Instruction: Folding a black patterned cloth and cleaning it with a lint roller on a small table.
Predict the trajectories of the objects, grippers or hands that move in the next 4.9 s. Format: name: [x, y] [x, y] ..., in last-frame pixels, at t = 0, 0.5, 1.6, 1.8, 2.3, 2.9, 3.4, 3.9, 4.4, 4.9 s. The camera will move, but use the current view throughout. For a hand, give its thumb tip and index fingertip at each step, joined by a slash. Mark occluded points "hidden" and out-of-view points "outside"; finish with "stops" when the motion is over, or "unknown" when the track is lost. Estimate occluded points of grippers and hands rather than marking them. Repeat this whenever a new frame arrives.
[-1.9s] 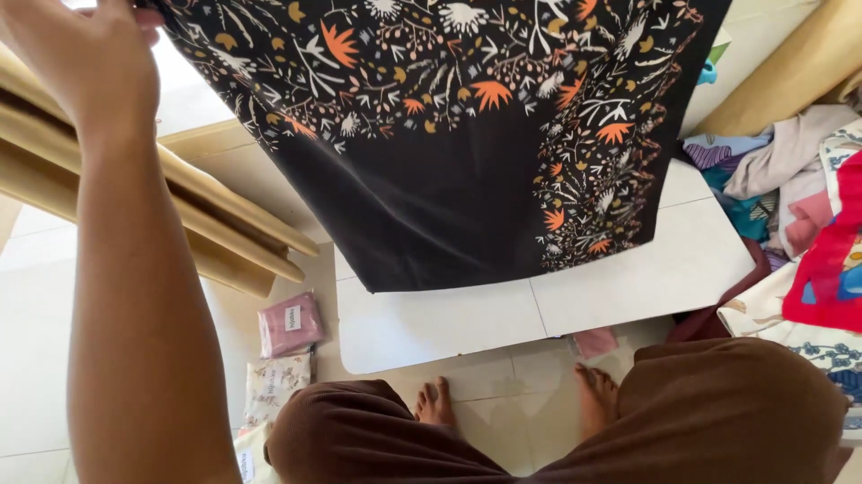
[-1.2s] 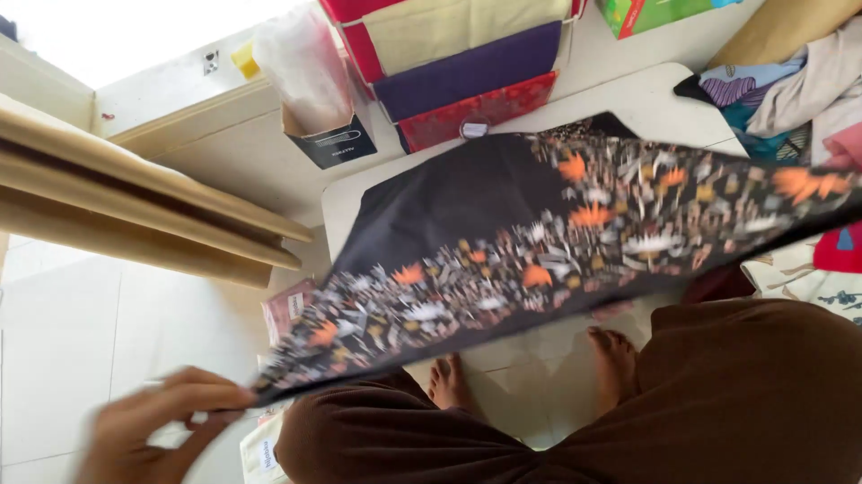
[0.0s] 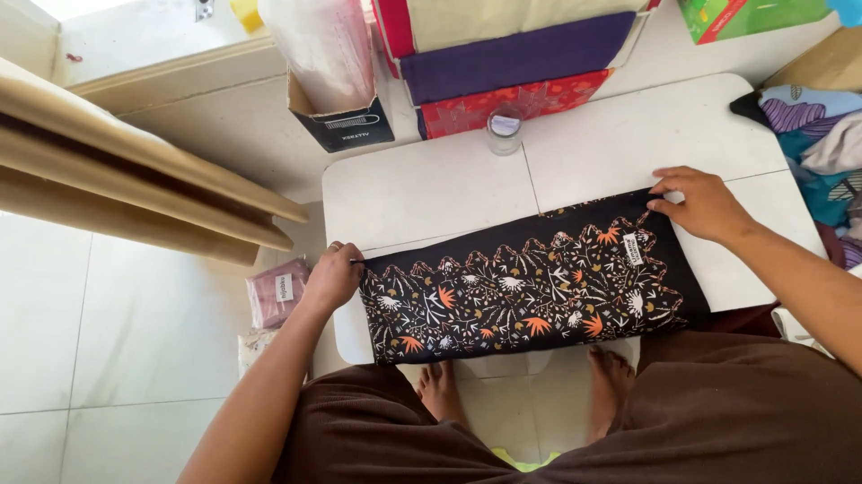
black floral patterned cloth: [528, 282] [530, 293] [525, 315] [529, 309] [524, 309] [524, 321] stops
blue lint roller: [846, 9] [846, 9] [846, 9] [846, 9] [846, 9] [846, 9] [846, 9] [846, 9] [846, 9] [786, 18]
left hand: [358, 266]/[360, 262] [359, 267]/[363, 261] [358, 277]/[360, 275] [364, 271]/[359, 264] [376, 277]/[363, 275] [372, 265]/[353, 250] [371, 272]/[355, 246] [409, 358]/[384, 281] [393, 397]/[391, 314] [411, 396]/[414, 350]
right hand: [650, 204]/[650, 195] [648, 197]/[646, 190] [494, 327]/[483, 306] [502, 321]/[493, 304] [516, 313]/[509, 299] [540, 303]/[533, 289] [636, 242]/[653, 188] [624, 278]/[648, 210] [651, 316]/[646, 255] [806, 62]/outside

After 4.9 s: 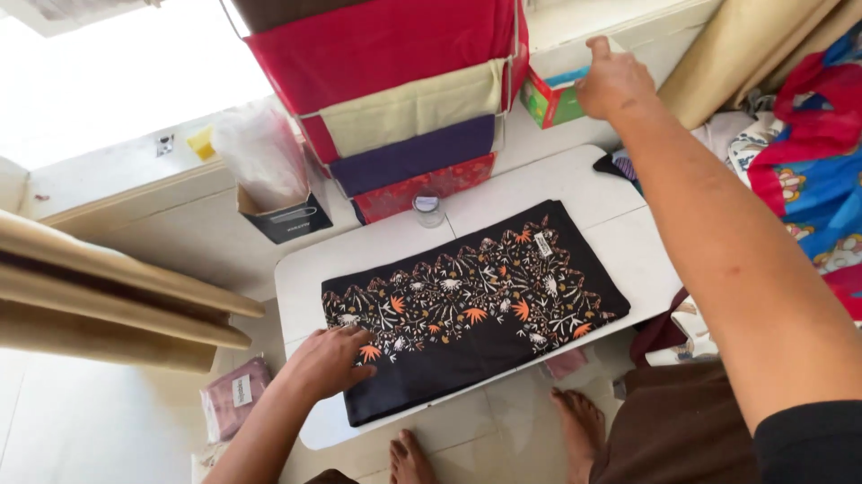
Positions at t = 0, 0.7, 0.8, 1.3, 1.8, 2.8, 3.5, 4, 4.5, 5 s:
blue lint roller: [576, 73] [579, 287] [558, 252] [563, 270] [571, 284] [523, 289] [530, 294] [505, 318] [360, 391] [538, 295]
left hand: [372, 372]/[372, 335] [399, 391]/[388, 349] [403, 386]/[392, 352] [384, 365]/[372, 327] [389, 379]/[380, 337] [390, 364]/[381, 339] [391, 365]/[380, 337] [373, 392]/[366, 351] [334, 378]/[349, 358] [350, 384]/[351, 359]
right hand: [576, 80]/[594, 44] [594, 296]/[593, 276] [573, 266]/[574, 250] [579, 286]/[580, 276] [597, 299]/[584, 274] [536, 275]/[530, 266] [545, 288]/[536, 275] [522, 320]/[504, 305] [389, 390]/[364, 380] [561, 292]/[540, 287]

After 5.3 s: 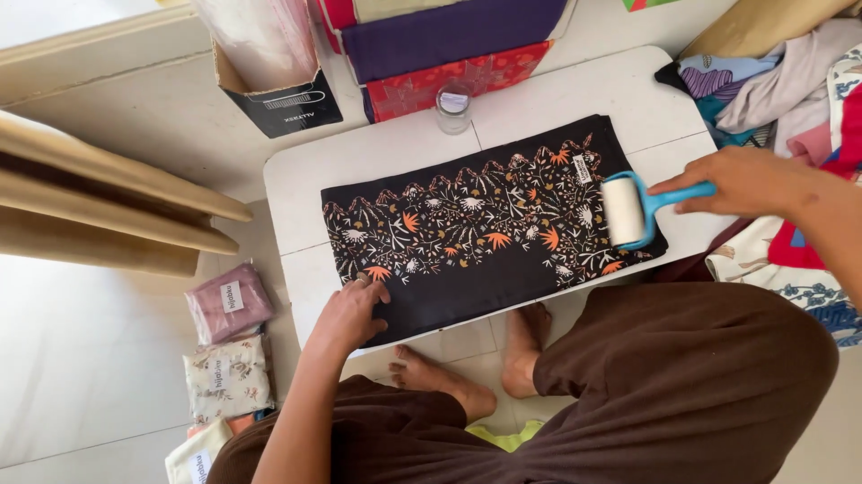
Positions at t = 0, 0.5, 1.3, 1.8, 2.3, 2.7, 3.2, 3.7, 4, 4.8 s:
blue lint roller: [637, 208] [445, 308] [682, 233] [580, 257] [390, 313] [629, 229] [601, 138] [648, 241] [571, 218] [464, 225]
left hand: [380, 327]/[382, 302] [381, 331]/[385, 302] [368, 331]/[375, 316] [358, 339]/[364, 331] [350, 308]/[352, 298] [381, 319]/[386, 299] [381, 314]/[386, 301] [371, 311]/[375, 304] [356, 281]/[356, 271] [376, 307]/[379, 285]
right hand: [674, 213]/[642, 197] [475, 308]/[449, 294] [716, 239]/[689, 218] [613, 262]/[585, 248] [422, 315]/[400, 299] [648, 241]/[654, 220] [622, 147]/[623, 130] [677, 257]/[668, 228] [600, 221]/[582, 200] [493, 219]/[477, 204]

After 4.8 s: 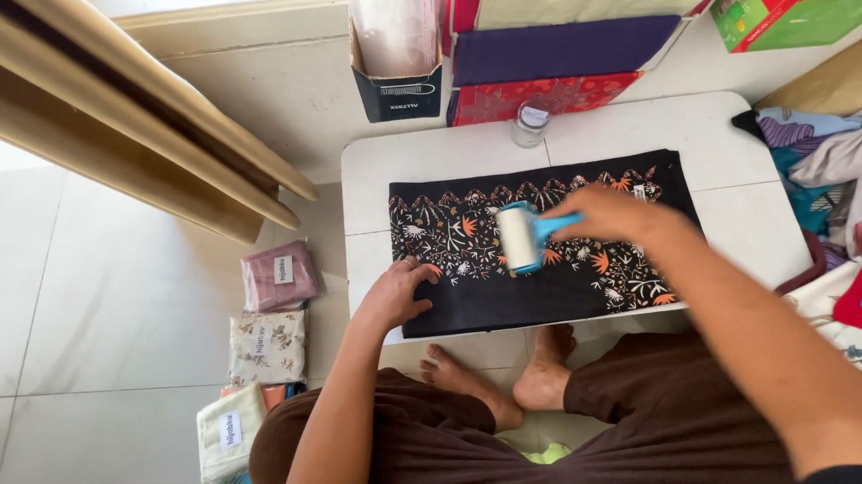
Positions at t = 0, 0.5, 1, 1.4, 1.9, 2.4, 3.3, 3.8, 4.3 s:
blue lint roller: [528, 235] [697, 195] [433, 225] [481, 198] [717, 175] [597, 204] [562, 189] [707, 240] [654, 150]
left hand: [428, 302]/[432, 281] [430, 298]/[434, 282] [429, 304]/[431, 289] [433, 315]/[431, 288] [430, 278]/[427, 263] [434, 262]/[405, 217] [433, 286]/[438, 265] stops
right hand: [559, 233]/[544, 217] [733, 204]/[723, 181] [454, 224]/[440, 209] [505, 197]/[493, 181] [740, 181]/[741, 163] [624, 205]/[613, 190] [586, 189]/[574, 172] [740, 254]/[742, 230] [663, 165]/[670, 154]

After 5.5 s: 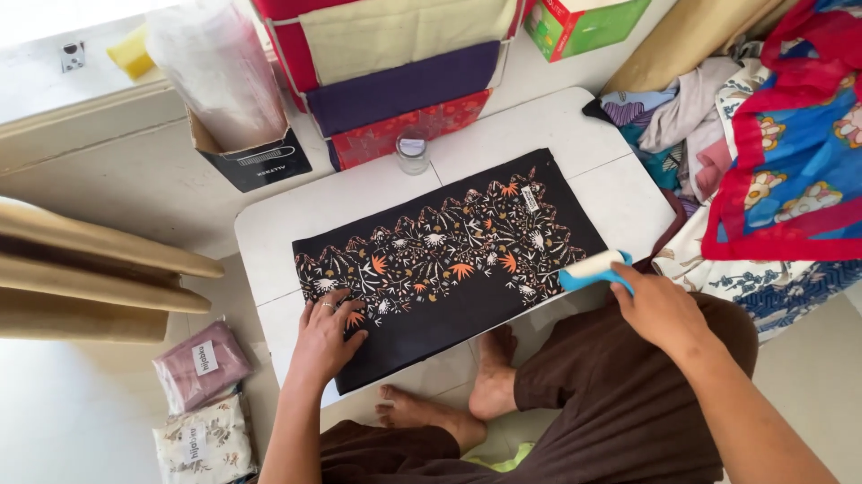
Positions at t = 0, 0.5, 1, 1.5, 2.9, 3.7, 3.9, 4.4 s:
blue lint roller: [597, 272] [577, 254] [338, 385] [517, 297] [458, 240] [422, 229] [325, 265] [465, 205]
left hand: [362, 333]/[360, 309] [356, 361]/[352, 360] [322, 325]/[325, 315] [346, 353]/[344, 342] [379, 381]/[381, 366] [374, 358]/[360, 320] stops
right hand: [617, 284]/[613, 263] [608, 257]/[588, 240] [372, 382]/[352, 365] [553, 301]/[533, 280] [488, 231]/[472, 225] [449, 224]/[428, 212] [349, 259]/[334, 249] [487, 202]/[470, 186]

